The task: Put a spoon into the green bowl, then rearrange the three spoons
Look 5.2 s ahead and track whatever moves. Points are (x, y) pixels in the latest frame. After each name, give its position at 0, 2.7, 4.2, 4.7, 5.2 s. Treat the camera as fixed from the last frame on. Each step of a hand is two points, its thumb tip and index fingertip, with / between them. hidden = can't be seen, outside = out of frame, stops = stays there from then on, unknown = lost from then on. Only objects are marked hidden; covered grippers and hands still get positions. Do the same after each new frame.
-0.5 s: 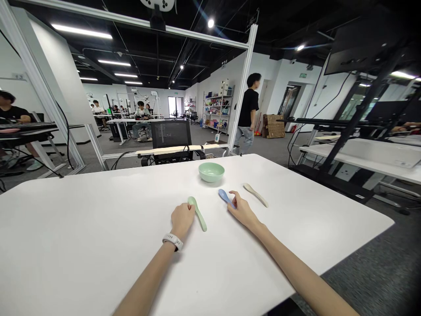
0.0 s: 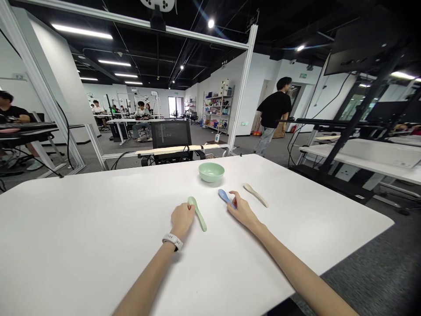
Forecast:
beige spoon: (255, 194) (255, 194) (255, 194) (254, 192) (220, 169)
left hand: (191, 206)/(194, 215) (118, 218)/(113, 228) (111, 222)/(116, 214) unknown
right hand: (229, 203)/(228, 195) (238, 190)/(226, 184) (233, 193)/(225, 190) (258, 195)/(258, 195) (221, 168)/(223, 171)

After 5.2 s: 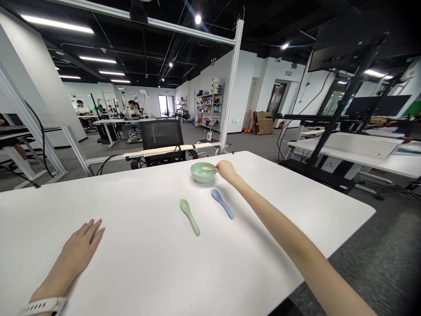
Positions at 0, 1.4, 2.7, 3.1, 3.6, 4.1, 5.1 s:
beige spoon: (212, 169) (209, 175) (185, 204) (222, 179) (246, 181) (250, 179) (245, 173)
green spoon: (190, 217) (190, 217) (187, 213) (218, 186) (245, 188) (246, 189) (247, 193)
right hand: (214, 168)/(216, 171) (229, 185)/(224, 181) (189, 217)/(191, 210) (224, 192)/(226, 191) (249, 192)/(252, 191) (253, 192)/(253, 190) (238, 184)/(240, 190)

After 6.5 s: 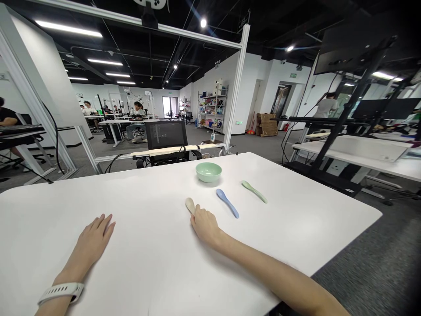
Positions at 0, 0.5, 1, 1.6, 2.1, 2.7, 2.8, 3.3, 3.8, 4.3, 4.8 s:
beige spoon: (192, 210) (192, 210) (192, 209) (194, 215) (194, 215) (194, 215) (194, 215) (193, 212) (208, 173) (209, 173) (213, 175)
right hand: (197, 215)/(196, 215) (196, 215)/(196, 214) (194, 215)/(196, 214) (226, 184)/(224, 182) (229, 192)/(224, 189) (229, 192)/(224, 189) (230, 190)/(226, 187) (193, 214)/(193, 210) (213, 178)/(208, 178) (212, 171)/(212, 174) (228, 180)/(222, 176)

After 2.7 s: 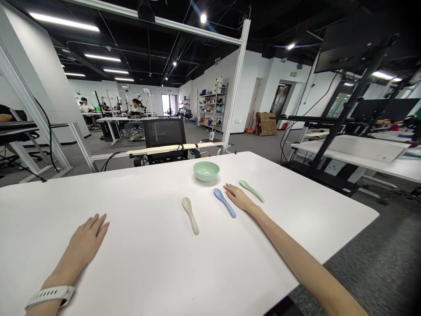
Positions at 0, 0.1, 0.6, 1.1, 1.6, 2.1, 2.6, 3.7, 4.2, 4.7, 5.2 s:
beige spoon: (191, 215) (191, 215) (190, 211) (206, 172) (207, 172) (210, 174) (210, 174) (206, 174) (220, 169) (225, 196) (250, 187)
blue spoon: (225, 203) (225, 203) (225, 203) (225, 203) (225, 203) (225, 203) (225, 203) (225, 203) (225, 203) (222, 199) (251, 185)
right hand: (227, 191)/(222, 188) (228, 190)/(224, 187) (190, 214)/(190, 210) (210, 177)/(206, 177) (210, 170)/(210, 173) (226, 179)/(220, 175) (228, 192)/(221, 190) (206, 175)/(207, 173) (220, 174)/(222, 175) (222, 204)/(227, 205) (254, 192)/(255, 191)

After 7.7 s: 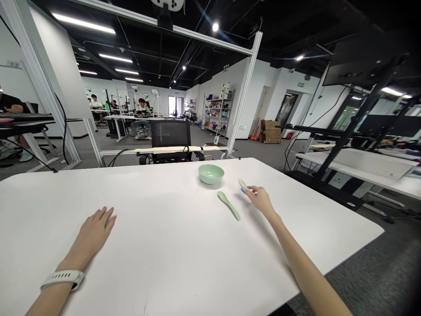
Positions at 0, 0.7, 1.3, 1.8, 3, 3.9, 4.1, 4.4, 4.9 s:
beige spoon: (247, 189) (197, 209) (193, 209) (193, 209) (194, 214) stops
right hand: (245, 191)/(245, 189) (200, 213)/(197, 212) (195, 215)/(194, 223) (195, 213)/(193, 219) (250, 188)/(250, 190) (251, 192)/(252, 197) (251, 192)/(252, 197) stops

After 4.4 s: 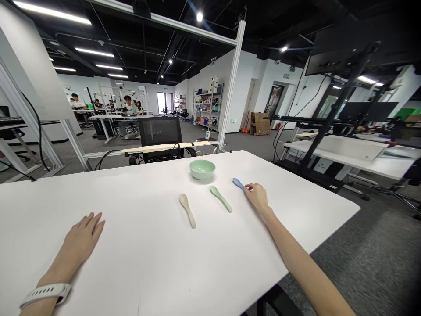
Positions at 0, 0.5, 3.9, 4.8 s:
beige spoon: (188, 211) (188, 211) (186, 206) (205, 170)
right hand: (242, 185)/(243, 189) (244, 186)/(244, 188) (189, 211)/(183, 207) (207, 166)/(206, 168)

